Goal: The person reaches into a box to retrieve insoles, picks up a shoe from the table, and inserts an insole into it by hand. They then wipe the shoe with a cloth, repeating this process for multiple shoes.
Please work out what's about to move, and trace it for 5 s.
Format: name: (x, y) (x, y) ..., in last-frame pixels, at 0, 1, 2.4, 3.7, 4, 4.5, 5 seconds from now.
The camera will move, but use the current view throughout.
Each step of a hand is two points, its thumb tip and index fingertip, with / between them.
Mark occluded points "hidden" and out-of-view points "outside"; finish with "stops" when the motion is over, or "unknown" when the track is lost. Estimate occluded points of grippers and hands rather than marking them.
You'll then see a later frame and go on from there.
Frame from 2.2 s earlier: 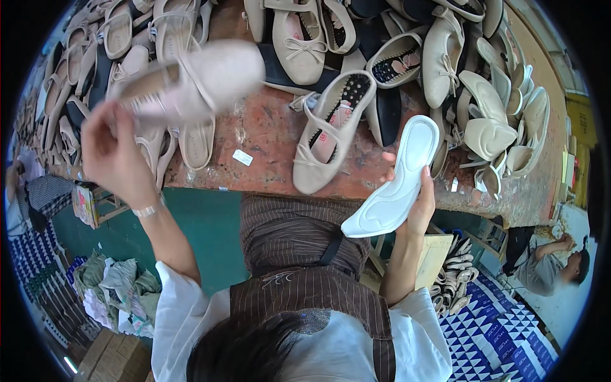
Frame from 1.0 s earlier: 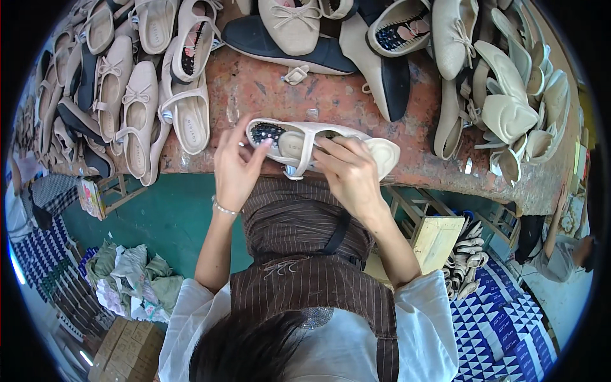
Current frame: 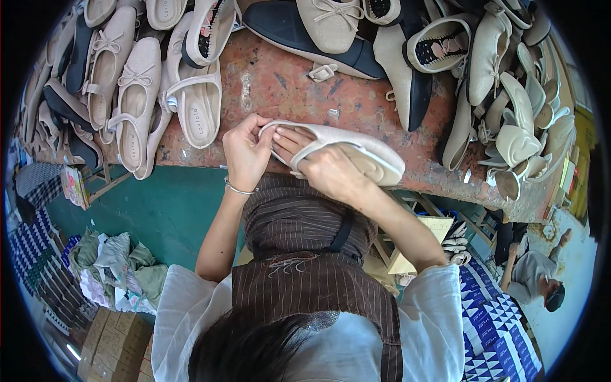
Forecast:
beige strap shoe with bow: (329, 151) (317, 126) (322, 114) (305, 108) (92, 35) hidden hidden
beige strap shoe with bow: (329, 19) (329, 19) (329, 19) (329, 19) (329, 19) outside (300, 122)
beige and white insole: (344, 158) (320, 120) (319, 131) (318, 123) hidden hidden hidden
beige and white insole: hidden hidden hidden hidden (560, 161) (557, 153) (477, 170)
left hand: (271, 126)/(269, 125) (313, 140)/(287, 124) (316, 193)/(315, 166) (299, 170)/(298, 149) (81, 129)/(72, 112) (368, 25)/(376, 6) (353, 154)/(332, 136)
right hand: (304, 167)/(282, 148) (307, 160)/(343, 111) (311, 138)/(314, 104) (312, 145)/(306, 119) (549, 171)/(564, 176) (551, 168)/(554, 162) (496, 194)/(473, 153)

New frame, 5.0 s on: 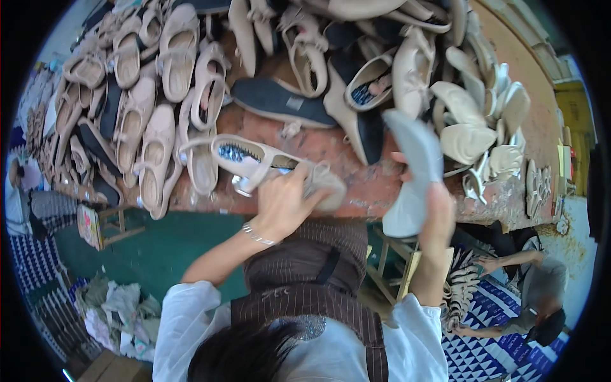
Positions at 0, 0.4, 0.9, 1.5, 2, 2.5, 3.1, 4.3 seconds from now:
beige strap shoe with bow: (275, 170) (285, 182) (288, 184) (285, 181) (288, 184) (290, 171) (315, 172) (311, 168)
beige and white insole: (415, 172) (343, 192) (296, 180) (292, 180) (293, 186) (291, 169) (312, 187) (311, 175)
left hand: (320, 191)/(302, 178) (245, 189)/(226, 175) (261, 204)/(234, 172) (258, 191)/(237, 177) (241, 175)/(238, 178) (251, 190)/(248, 194) (318, 243)/(323, 221) (311, 235)/(314, 217)
right hand: (436, 184)/(412, 160) (340, 207)/(330, 193) (288, 195)/(278, 186) (277, 193)/(269, 188) (277, 205)/(259, 191) (304, 170)/(297, 157) (306, 200)/(309, 179) (302, 183)/(306, 165)

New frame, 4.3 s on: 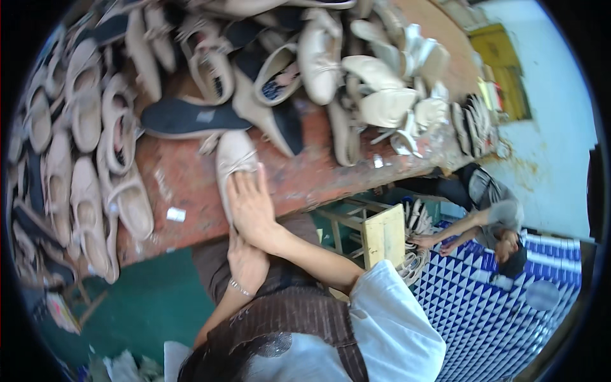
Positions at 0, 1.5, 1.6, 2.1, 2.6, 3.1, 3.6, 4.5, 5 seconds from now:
beige strap shoe with bow: (118, 124) (117, 155) (133, 180) (220, 204) (223, 203) (221, 202) (221, 202) (226, 204) (225, 199)
beige and white insole: hidden (464, 123) (394, 144) (279, 184) (237, 196) (232, 196) (232, 198) (238, 202) (233, 194)
left hand: (261, 241)/(258, 224) (97, 181)/(98, 167) (107, 212)/(111, 196) (186, 218)/(171, 205) (209, 228)/(177, 206) (201, 221)/(180, 208) (199, 211)/(183, 210) (188, 208)/(183, 209) (184, 208)/(182, 213)
right hand: (235, 194)/(233, 175) (464, 133)/(469, 111) (412, 138)/(401, 104) (291, 196)/(280, 176) (239, 213)/(226, 207) (228, 215)/(217, 209) (230, 212)/(213, 209) (230, 223)/(207, 214) (247, 210)/(238, 208)

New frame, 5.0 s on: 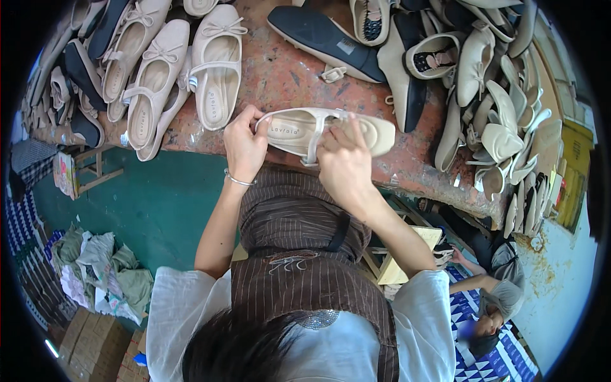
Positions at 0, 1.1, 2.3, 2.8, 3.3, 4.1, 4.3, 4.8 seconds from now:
beige strap shoe with bow: (323, 134) (347, 127) (341, 121) hidden hidden hidden hidden hidden
beige strap shoe with bow: (475, 63) (475, 63) (475, 63) (475, 63) (479, 63) (308, 138) stops
beige and white insole: (329, 134) (344, 135) (342, 128) hidden hidden hidden hidden hidden
beige and white insole: hidden hidden hidden (511, 164) (548, 191) (382, 141) (363, 151) (318, 140)
left hand: (267, 121)/(262, 125) (336, 201)/(338, 179) (337, 180)/(336, 158) unknown
right hand: (334, 156)/(326, 150) (344, 140)/(349, 121) (335, 150)/(330, 125) (527, 157)/(517, 165) (539, 200)/(542, 184) (383, 159)/(392, 125) (348, 164)/(341, 143) (301, 154)/(294, 146)

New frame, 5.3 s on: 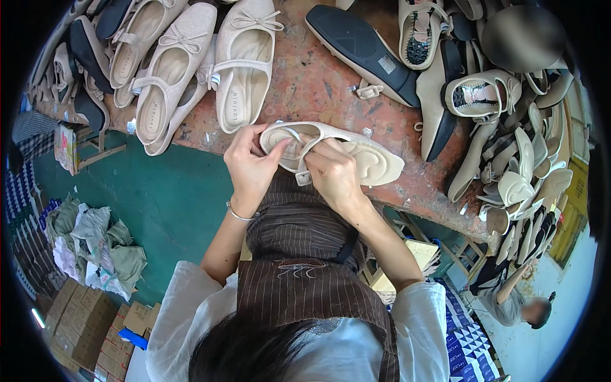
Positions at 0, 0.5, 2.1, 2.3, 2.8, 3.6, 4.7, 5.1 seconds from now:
beige strap shoe with bow: (329, 153) (329, 152) (369, 136) (364, 135) (342, 122) hidden hidden hidden
beige strap shoe with bow: (483, 95) (483, 95) (483, 95) (483, 95) (483, 95) (494, 98) (381, 140) (343, 148)
beige and white insole: (337, 155) (337, 154) (368, 146) hidden hidden hidden hidden hidden
beige and white insole: hidden hidden hidden hidden hidden (530, 266) (451, 216) (427, 195)
left hand: (284, 140)/(266, 127) (268, 126)/(265, 129) (342, 214)/(350, 198) (339, 212)/(349, 194) (298, 178)/(300, 159) (462, 111)/(464, 107) (341, 150)/(334, 119) (304, 175)/(311, 151)
right hand: (308, 161)/(306, 156) (319, 175)/(313, 159) (364, 157)/(365, 142) (353, 149)/(361, 129) (451, 220)/(454, 207) (537, 276)/(549, 267) (456, 224)/(447, 212) (438, 198)/(438, 166)

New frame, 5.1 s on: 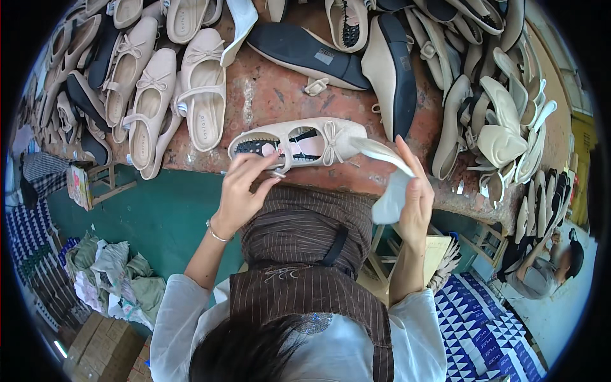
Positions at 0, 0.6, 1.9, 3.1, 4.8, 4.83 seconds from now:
beige strap shoe with bow: (296, 143) (298, 146) (295, 150) (321, 131) outside outside
beige and white insole: (393, 172) (324, 147) (274, 144) (311, 144) outside outside
beige and white insole: (239, 27) (239, 27) (239, 27) (239, 27) (239, 37) (250, 52)
left hand: (274, 178)/(272, 153) (257, 169)/(235, 139) (250, 145)/(244, 146) (324, 205)/(325, 181) (190, 8)/outside (247, 8)/outside
right hand: (404, 171)/(400, 140) (332, 171)/(324, 159) (286, 167)/(266, 157) (323, 157)/(317, 130) (258, 58)/(264, 33) (268, 75)/(279, 40)

